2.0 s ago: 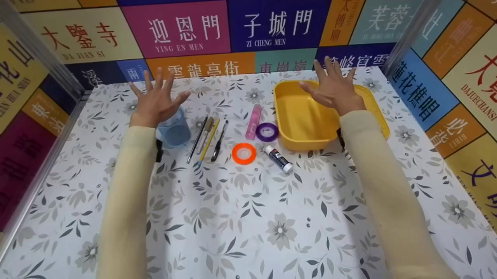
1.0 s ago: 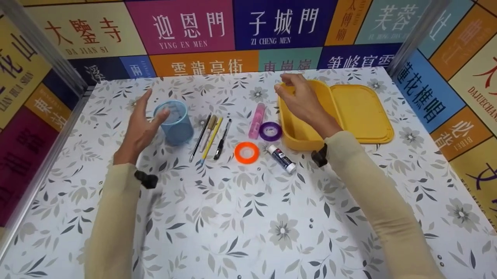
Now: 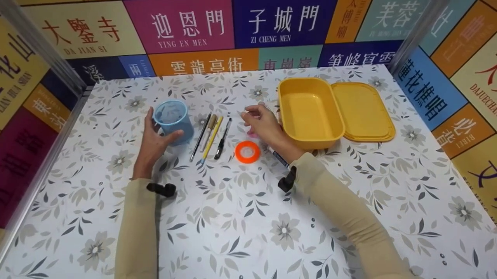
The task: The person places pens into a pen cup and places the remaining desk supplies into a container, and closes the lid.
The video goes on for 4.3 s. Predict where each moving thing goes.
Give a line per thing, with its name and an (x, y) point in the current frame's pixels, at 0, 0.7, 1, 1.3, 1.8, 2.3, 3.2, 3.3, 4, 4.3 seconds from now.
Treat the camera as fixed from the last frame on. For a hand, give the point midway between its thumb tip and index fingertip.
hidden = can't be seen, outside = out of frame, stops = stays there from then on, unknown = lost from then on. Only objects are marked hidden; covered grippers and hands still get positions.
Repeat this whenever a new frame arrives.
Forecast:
black and clear pen: (223, 139) (223, 139) (223, 139) (223, 139) (222, 139) (228, 140) (227, 139) (227, 138) (218, 117) (212, 102)
right hand: (249, 108) (238, 109) (236, 111) (235, 112) (235, 115) (238, 119) (236, 114) (235, 112) (227, 85) (224, 74)

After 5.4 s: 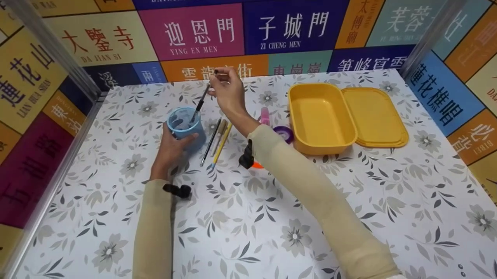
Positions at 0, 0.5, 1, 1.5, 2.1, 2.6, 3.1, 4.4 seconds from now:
black and clear pen: (202, 101) (199, 105) (198, 110) stops
right hand: (218, 71) (210, 79) (206, 87) (203, 97) (208, 97) (226, 96) (235, 105) (236, 119)

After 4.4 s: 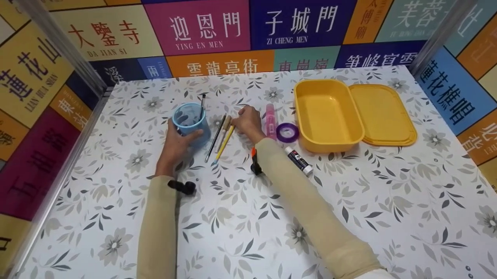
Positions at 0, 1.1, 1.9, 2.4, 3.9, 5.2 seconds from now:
yellow pencil: (226, 140) (239, 145) (235, 138) (232, 129) (201, 102) (204, 109)
right hand: (241, 115) (243, 119) (239, 106) (236, 95) (214, 73) (214, 90)

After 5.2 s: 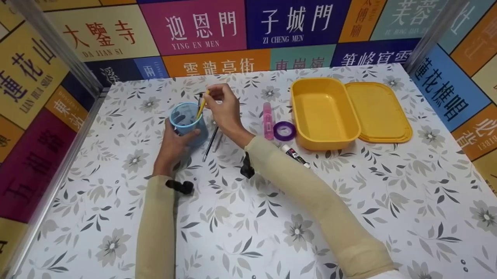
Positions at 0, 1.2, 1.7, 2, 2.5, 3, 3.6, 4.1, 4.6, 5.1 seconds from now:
white pen with gold cap: (219, 139) (219, 139) (219, 139) (219, 139) (219, 139) (221, 133) (215, 135) (217, 134) (218, 131) (219, 127)
right hand: (211, 89) (223, 97) (229, 100) (228, 105) (231, 115) (232, 119) (233, 122) (239, 119) (237, 112) (235, 107)

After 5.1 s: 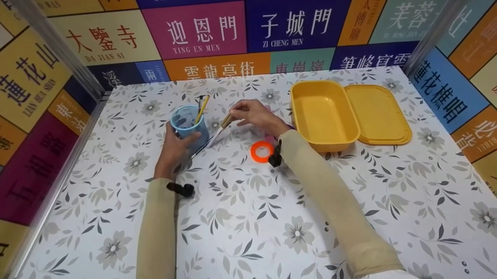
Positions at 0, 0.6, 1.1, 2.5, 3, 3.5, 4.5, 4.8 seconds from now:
white pen with gold cap: (220, 129) (224, 120) (221, 110) (190, 108) (194, 113) (196, 119) (198, 115) (198, 115)
right hand: (236, 110) (235, 96) (234, 82) (198, 84) (200, 97) (200, 106) (224, 101) (226, 108)

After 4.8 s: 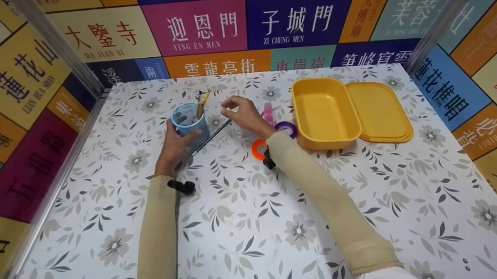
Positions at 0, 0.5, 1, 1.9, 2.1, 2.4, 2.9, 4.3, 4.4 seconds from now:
dark pencil: (212, 136) (212, 136) (214, 137) (214, 131) (214, 127) (218, 121) (225, 108) (203, 90) (202, 94)
right hand: (227, 106) (234, 117) (238, 123) (242, 113) (238, 104) (237, 93) (240, 77) (219, 57) (218, 61)

